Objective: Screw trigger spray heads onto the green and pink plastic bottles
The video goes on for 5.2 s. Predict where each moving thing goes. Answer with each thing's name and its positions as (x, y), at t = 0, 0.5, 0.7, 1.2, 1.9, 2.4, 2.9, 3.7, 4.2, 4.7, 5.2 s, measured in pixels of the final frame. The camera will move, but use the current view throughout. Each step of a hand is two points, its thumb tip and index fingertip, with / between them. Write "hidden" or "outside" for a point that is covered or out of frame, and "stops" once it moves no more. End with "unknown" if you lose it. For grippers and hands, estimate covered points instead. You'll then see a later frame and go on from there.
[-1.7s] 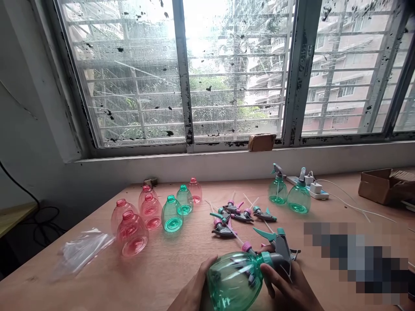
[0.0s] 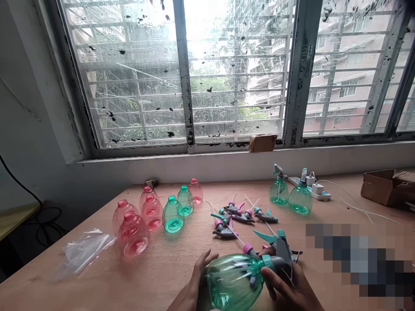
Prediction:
left hand: outside/(209, 250) (208, 290)/(212, 252) (212, 305)/(213, 252) (213, 304)/(216, 255) (215, 301)/(216, 254) outside/(214, 253) (218, 294)/(215, 253) (222, 303)/(216, 253) (222, 307)/(215, 253) outside/(216, 253) (212, 299)/(214, 253)

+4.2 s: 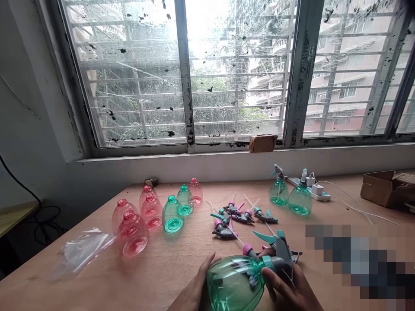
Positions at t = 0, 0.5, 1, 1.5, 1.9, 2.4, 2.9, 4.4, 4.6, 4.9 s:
left hand: (221, 307)/(215, 253) outside/(215, 253) (212, 300)/(214, 253) (214, 310)/(214, 252) outside/(213, 254) (215, 305)/(214, 254) (213, 308)/(214, 253) (209, 297)/(210, 250) outside/(210, 249) (211, 294)/(213, 252)

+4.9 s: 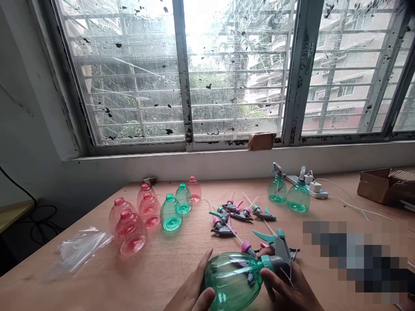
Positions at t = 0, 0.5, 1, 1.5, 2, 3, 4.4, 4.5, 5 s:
left hand: (209, 291)/(211, 250) outside/(209, 247) outside/(212, 249) (213, 292)/(215, 251) (217, 308)/(212, 255) (219, 303)/(210, 251) outside/(211, 256) outside/(210, 257) (212, 295)/(213, 251)
right hand: (265, 265)/(258, 260) (265, 266)/(254, 259) (264, 265)/(256, 259) (265, 262)/(260, 262) (265, 264)/(258, 259) (264, 266)/(255, 259) (264, 262)/(254, 255) (264, 263)/(253, 253) (262, 262)/(258, 262)

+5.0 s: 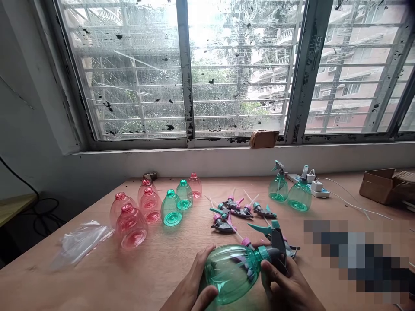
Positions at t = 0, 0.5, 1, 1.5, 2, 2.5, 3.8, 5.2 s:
gray and teal spray head: (275, 244) (273, 245) (272, 246) (272, 244) (272, 245) (272, 245) (272, 246) (280, 257)
left hand: (212, 290)/(213, 247) (219, 301)/(210, 248) outside/(211, 247) outside/(211, 245) (214, 291)/(212, 246) (219, 297)/(210, 243) (211, 287)/(205, 241) (214, 303)/(209, 245)
right hand: (263, 259)/(258, 259) (262, 259)/(257, 263) (264, 263)/(253, 259) (261, 257)/(261, 264) (260, 257)/(261, 259) (259, 256)/(266, 268) (260, 258)/(258, 262) (268, 273)/(253, 262)

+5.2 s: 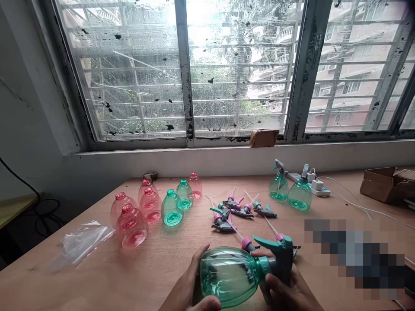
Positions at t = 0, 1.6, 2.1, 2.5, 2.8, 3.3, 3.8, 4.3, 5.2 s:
green plastic bottle: (230, 276) (247, 273) (290, 204) (282, 199) stops
gray and teal spray head: (279, 257) (276, 228) (294, 179) (284, 175) stops
green plastic bottle: (172, 209) (172, 209) (172, 209) (172, 209) (172, 209) (170, 212) (207, 264) (206, 260) (200, 260)
gray and teal spray head: (223, 212) (223, 212) (223, 212) (223, 212) (223, 212) (223, 212) (223, 212) (222, 213) (299, 242)
left hand: (214, 302)/(209, 245) (221, 300)/(217, 252) outside/(230, 269) outside/(232, 283) outside/(231, 285) (220, 306)/(227, 279) (216, 282)/(195, 239) (215, 279)/(202, 239) (200, 263)/(189, 244)
right hand: (268, 272)/(253, 261) (271, 251)/(272, 244) (286, 186)/(294, 188) (282, 184)/(289, 185) (257, 194)/(264, 190) (162, 203)/(165, 192) (216, 254)/(207, 217) (219, 217)/(217, 211) (297, 241)/(293, 235)

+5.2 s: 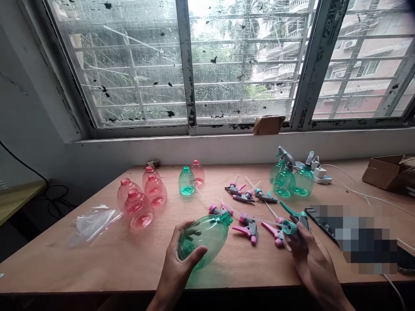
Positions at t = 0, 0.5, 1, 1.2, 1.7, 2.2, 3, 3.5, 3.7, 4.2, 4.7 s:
green plastic bottle: (204, 239) (219, 248) (234, 258) (233, 257) (234, 255) (234, 250) (234, 248) (234, 249) (235, 252) stops
gray and teal spray head: (298, 225) (280, 225) (273, 230) (274, 231) (277, 229) (278, 230) (279, 229) (279, 230) (278, 230) (280, 230) (281, 232)
left hand: (204, 242)/(193, 225) (223, 263)/(211, 229) (220, 275)/(221, 233) (225, 279)/(220, 234) (221, 273)/(221, 232) (222, 283)/(218, 229) (222, 277)/(217, 227) (225, 281)/(219, 230) (227, 282)/(219, 230) (227, 288)/(218, 229) (225, 279)/(217, 229)
right hand: (297, 224)/(292, 218) (270, 237)/(266, 223) (264, 235)/(260, 236) (263, 237)/(268, 250) (265, 237)/(265, 249) (265, 238)/(256, 227) (265, 238)/(256, 228) (261, 238)/(253, 228) (262, 239)/(254, 230) stops

